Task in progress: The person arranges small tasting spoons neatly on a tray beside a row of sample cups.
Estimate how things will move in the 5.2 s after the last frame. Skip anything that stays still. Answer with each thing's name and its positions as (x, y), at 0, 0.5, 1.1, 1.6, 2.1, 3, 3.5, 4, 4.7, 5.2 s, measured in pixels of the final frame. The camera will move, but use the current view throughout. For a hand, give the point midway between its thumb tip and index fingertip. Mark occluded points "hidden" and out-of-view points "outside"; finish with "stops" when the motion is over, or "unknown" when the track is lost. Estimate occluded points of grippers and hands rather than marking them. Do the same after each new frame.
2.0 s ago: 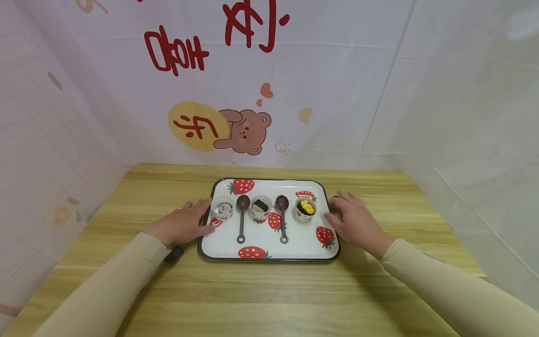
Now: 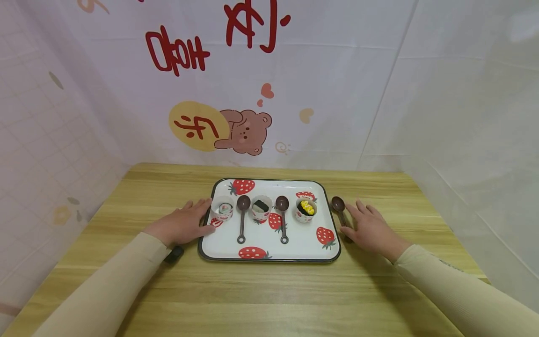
small brown spoon: (341, 213) (341, 213) (341, 213) (340, 213) (340, 213) (341, 213) (342, 213) (343, 210) (342, 202) (337, 202)
right hand: (345, 218) (346, 223) (347, 230) (347, 231) (349, 233) (349, 233) (350, 234) (351, 231) (346, 225) (340, 226)

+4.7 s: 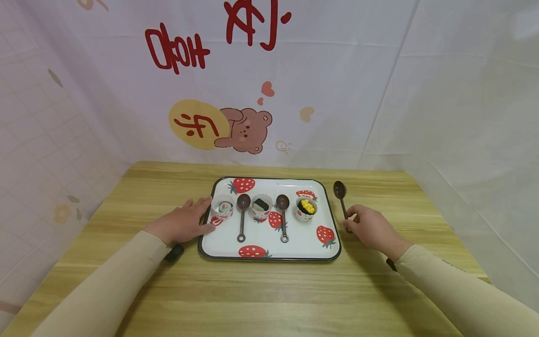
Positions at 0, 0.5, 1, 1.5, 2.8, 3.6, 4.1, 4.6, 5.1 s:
small brown spoon: (343, 201) (338, 201) (334, 202) (329, 205) (323, 212) stops
right hand: (346, 224) (340, 225) (338, 228) (335, 231) (328, 236) stops

